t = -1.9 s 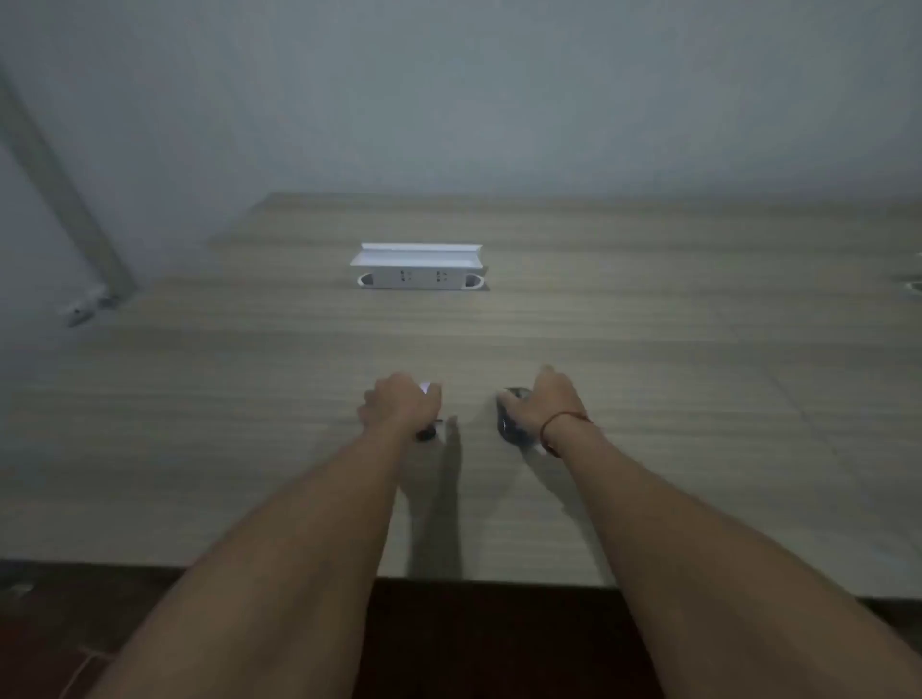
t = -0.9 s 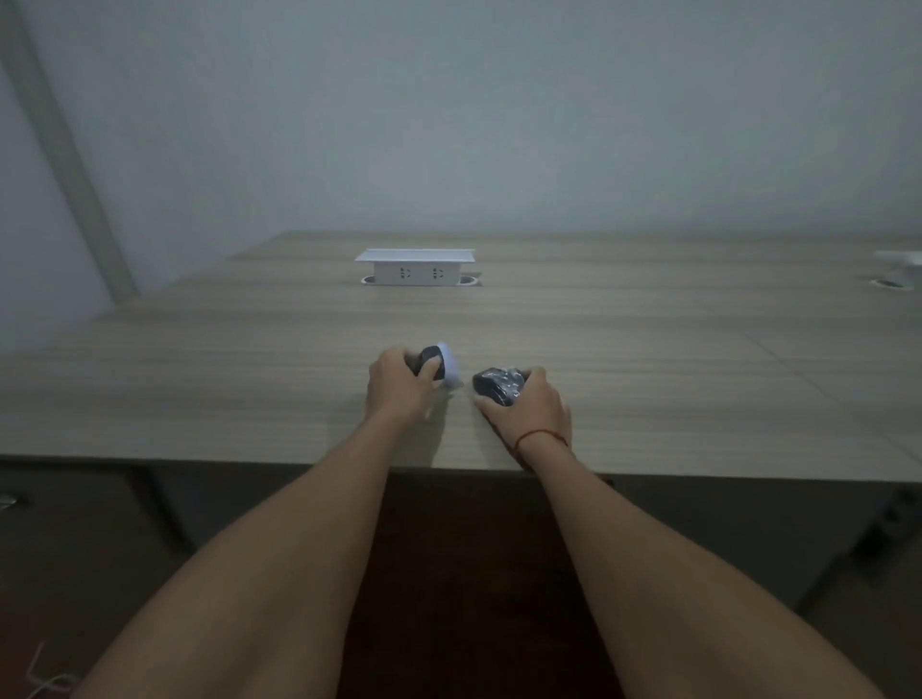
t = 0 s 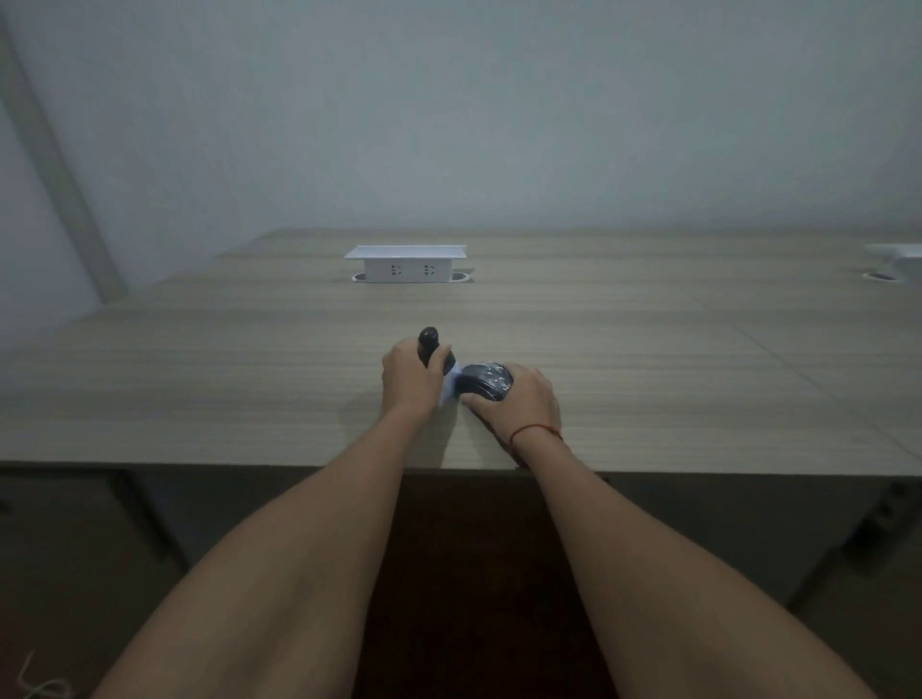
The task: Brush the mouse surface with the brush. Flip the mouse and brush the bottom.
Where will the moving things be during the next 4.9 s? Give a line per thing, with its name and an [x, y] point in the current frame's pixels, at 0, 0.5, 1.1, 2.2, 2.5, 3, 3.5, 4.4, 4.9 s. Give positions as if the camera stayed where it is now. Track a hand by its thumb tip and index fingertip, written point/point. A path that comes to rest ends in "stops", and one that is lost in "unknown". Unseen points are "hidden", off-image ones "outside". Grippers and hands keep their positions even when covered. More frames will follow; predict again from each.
black-handled brush with white bristles: [439, 362] [437, 368] [433, 366] [453, 347] [444, 341] [431, 360] [433, 367] [457, 383] [462, 381]
left hand: [442, 342]/[435, 357] [442, 350]/[437, 362] [439, 350]/[430, 363] [457, 339]/[452, 351] [447, 322]/[439, 332] [435, 340]/[426, 348] [438, 352]/[432, 363] [455, 365]/[453, 375] [459, 365]/[457, 369]
right hand: [461, 394]/[492, 374] [460, 400]/[490, 376] [463, 407]/[493, 373] [465, 407]/[481, 375] [458, 405]/[483, 376] [465, 402]/[488, 376] [464, 401]/[489, 377] [489, 362]/[494, 383] [489, 357]/[499, 381]

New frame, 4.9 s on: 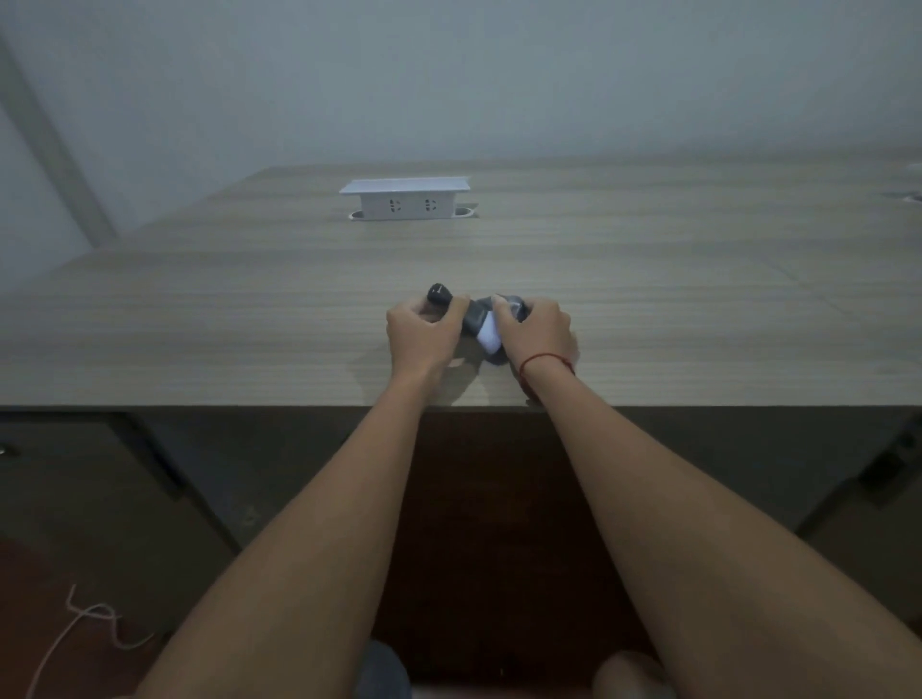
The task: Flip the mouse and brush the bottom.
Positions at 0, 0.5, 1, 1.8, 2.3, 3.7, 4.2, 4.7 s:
black-handled brush with white bristles: [468, 317] [468, 319] [479, 319] [456, 299] [453, 301] [473, 278] [450, 285] [455, 308]
left hand: [464, 301]/[463, 305] [470, 306]/[460, 307] [479, 301]/[474, 309] [459, 285]/[451, 293] [460, 286]/[450, 293] [475, 265]/[462, 270] [454, 273]/[440, 277] [462, 294]/[451, 302]
right hand: [496, 291]/[507, 318] [503, 293]/[513, 317] [506, 291]/[515, 314] [497, 295]/[510, 314] [474, 340]/[510, 310] [477, 346]/[509, 297] [482, 350]/[509, 298] [504, 353]/[522, 311]

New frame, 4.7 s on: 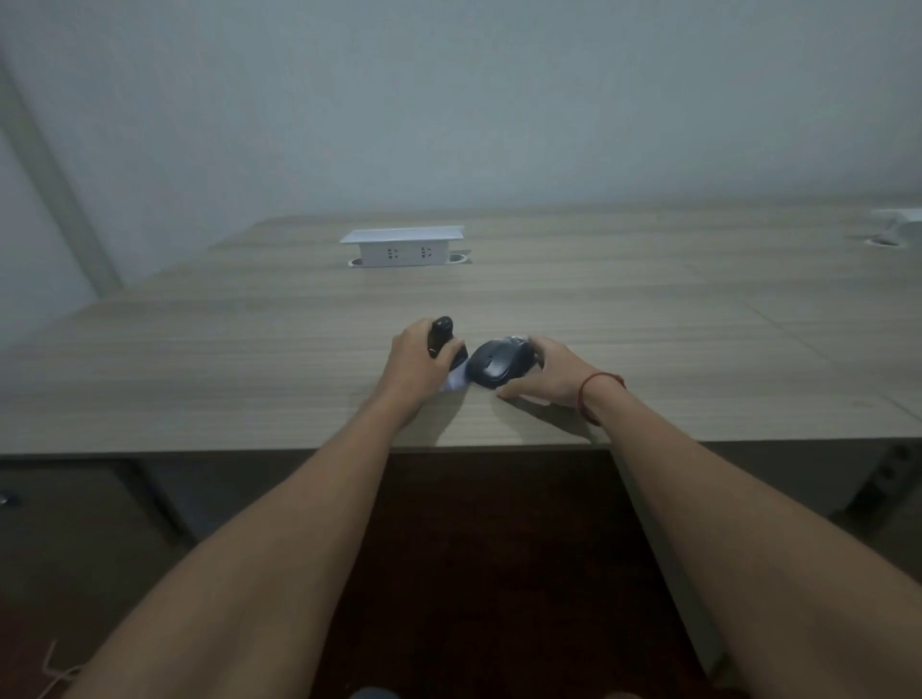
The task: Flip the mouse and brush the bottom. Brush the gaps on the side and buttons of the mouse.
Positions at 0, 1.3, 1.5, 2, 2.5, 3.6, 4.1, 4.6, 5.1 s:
black-handled brush with white bristles: [451, 352] [466, 321] [458, 343] [459, 325] [462, 333] [481, 315] [458, 360] [460, 360] [451, 337]
left hand: [457, 339]/[447, 346] [466, 309]/[460, 323] [465, 330]/[456, 336] [463, 312]/[451, 322] [474, 325]/[460, 330] [480, 304]/[473, 310] [463, 342]/[456, 349] [465, 340]/[460, 347] [453, 318]/[447, 323]
right hand: [498, 393]/[514, 353] [473, 384]/[513, 347] [473, 386]/[512, 347] [460, 383]/[496, 359] [465, 385]/[496, 359] [473, 386]/[500, 351] [479, 386]/[507, 341] [483, 384]/[506, 348] [464, 378]/[515, 337]

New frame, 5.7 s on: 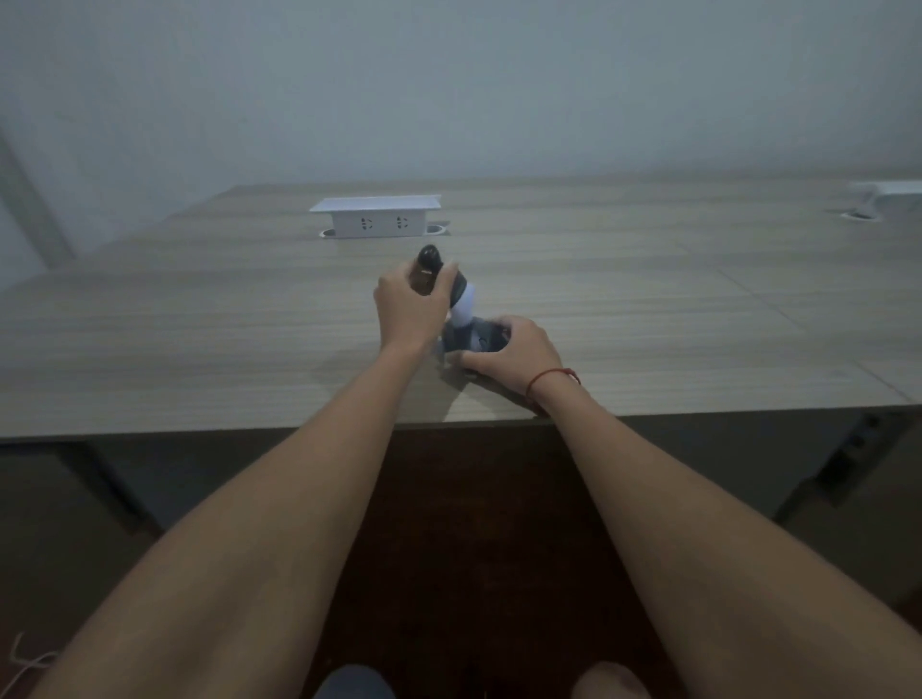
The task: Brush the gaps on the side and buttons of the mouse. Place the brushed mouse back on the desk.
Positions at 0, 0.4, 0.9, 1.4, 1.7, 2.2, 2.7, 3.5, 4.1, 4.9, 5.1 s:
black-handled brush with white bristles: [448, 282] [460, 284] [432, 300] [431, 299] [452, 291] [477, 281] [448, 293] [440, 311] [425, 310] [463, 312] [467, 284]
dark computer mouse: [475, 339] [474, 337] [474, 334] [476, 334] [477, 336] [479, 335] [479, 333] [486, 332] [474, 341] [498, 339] [493, 340]
left hand: [452, 263]/[442, 270] [465, 268]/[452, 279] [439, 291]/[427, 297] [438, 283]/[425, 288] [463, 279]/[448, 293] [486, 271]/[472, 277] [450, 283]/[440, 288] [445, 297]/[435, 305] [425, 297]/[418, 307] [477, 305]/[468, 305] [473, 274]/[460, 277]
right hand: [446, 358]/[475, 333] [450, 359]/[476, 331] [451, 356]/[483, 326] [450, 355]/[480, 329] [453, 355]/[478, 331] [455, 354]/[482, 325] [455, 353]/[482, 326] [451, 353]/[490, 332] [478, 362]/[490, 322] [464, 361]/[514, 312] [461, 360]/[508, 299]

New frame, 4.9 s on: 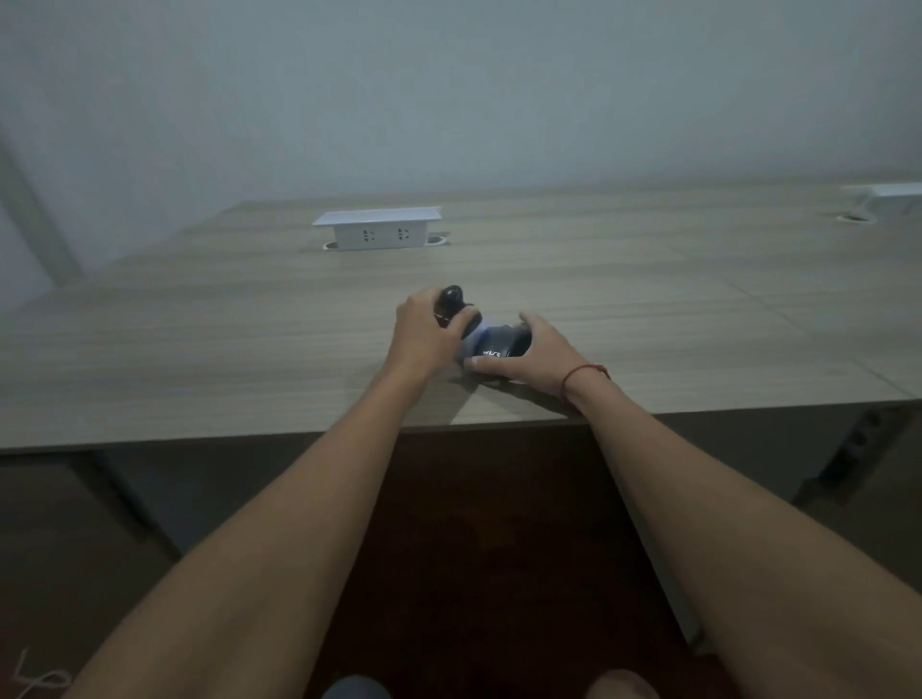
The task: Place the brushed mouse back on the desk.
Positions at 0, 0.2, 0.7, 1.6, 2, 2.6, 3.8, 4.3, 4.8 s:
black-handled brush with white bristles: [464, 317] [467, 290] [463, 295] [473, 304] [470, 300] [469, 296] [437, 335] [431, 345] [423, 323]
dark computer mouse: [498, 343] [494, 344] [483, 341] [486, 341] [483, 341] [484, 340] [486, 335] [483, 342] [475, 323]
left hand: [477, 310]/[468, 310] [473, 280]/[460, 284] [474, 283]/[456, 295] [478, 285]/[465, 300] [483, 289]/[467, 291] [479, 288]/[468, 287] [438, 319]/[434, 324] [421, 329]/[399, 354] [429, 321]/[430, 321]
right hand: [466, 365]/[514, 317] [463, 364]/[508, 304] [462, 358]/[500, 300] [462, 359]/[508, 296] [461, 358]/[502, 297] [459, 359]/[504, 296] [456, 359]/[493, 310] [496, 324]/[508, 315] [465, 321]/[478, 314]

